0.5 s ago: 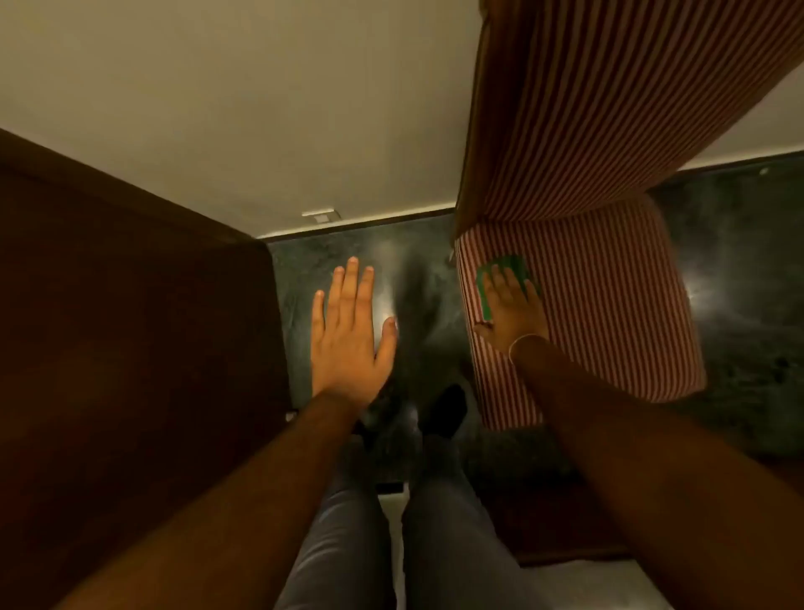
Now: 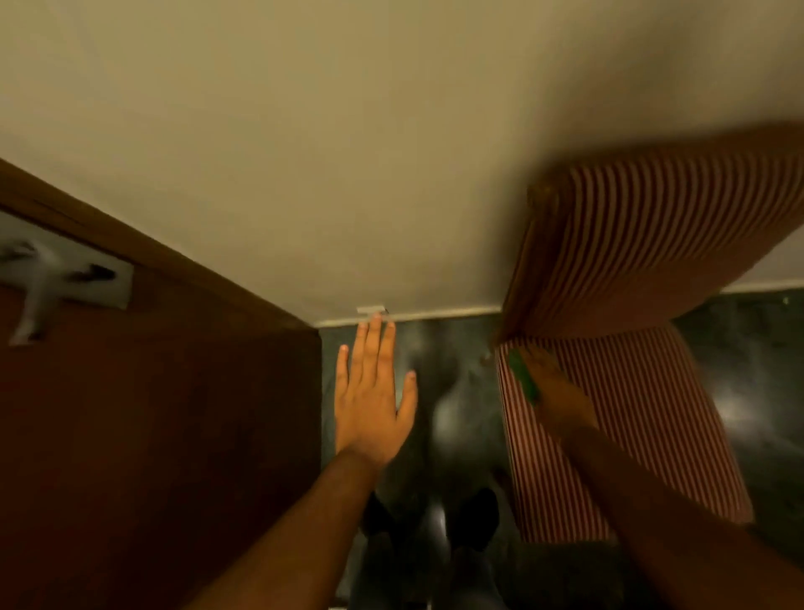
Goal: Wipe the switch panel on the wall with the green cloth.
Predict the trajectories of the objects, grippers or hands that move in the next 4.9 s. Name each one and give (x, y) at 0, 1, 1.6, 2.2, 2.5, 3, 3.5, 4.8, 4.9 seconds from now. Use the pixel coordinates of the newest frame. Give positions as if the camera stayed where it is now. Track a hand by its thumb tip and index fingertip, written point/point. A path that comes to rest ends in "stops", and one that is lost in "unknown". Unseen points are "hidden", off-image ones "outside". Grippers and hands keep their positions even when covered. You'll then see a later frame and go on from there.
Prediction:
green cloth: (524, 375) outside outside outside outside outside outside outside outside
right hand: (541, 390)/(526, 345) outside outside outside outside outside outside outside outside

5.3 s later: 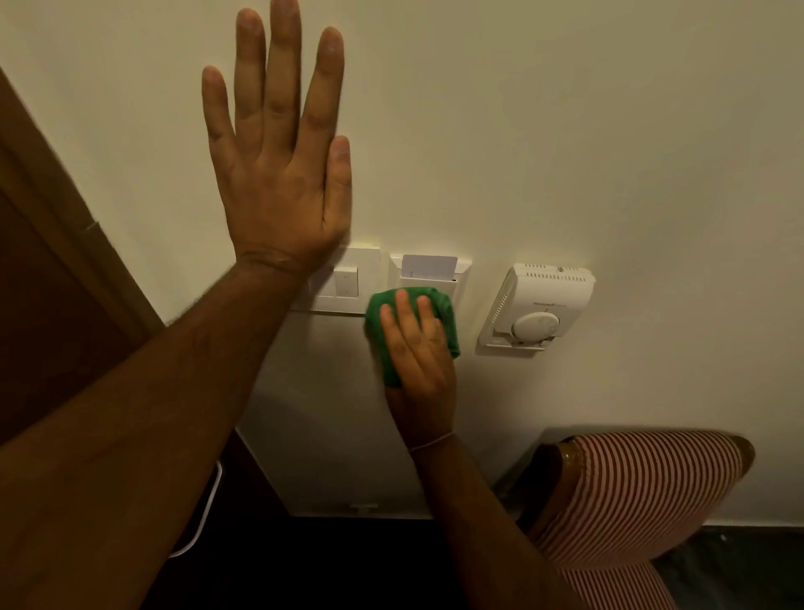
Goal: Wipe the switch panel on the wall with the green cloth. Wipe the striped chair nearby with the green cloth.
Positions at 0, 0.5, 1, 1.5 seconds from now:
green cloth: (410, 327) (453, 363) (572, 550) outside
left hand: (329, 123)/(289, 38) (320, 120)/(279, 33) (413, 346)/(366, 288) outside/(557, 562)
right hand: (387, 344)/(406, 305) (440, 384)/(451, 344) (561, 579)/(557, 529) outside/(588, 598)

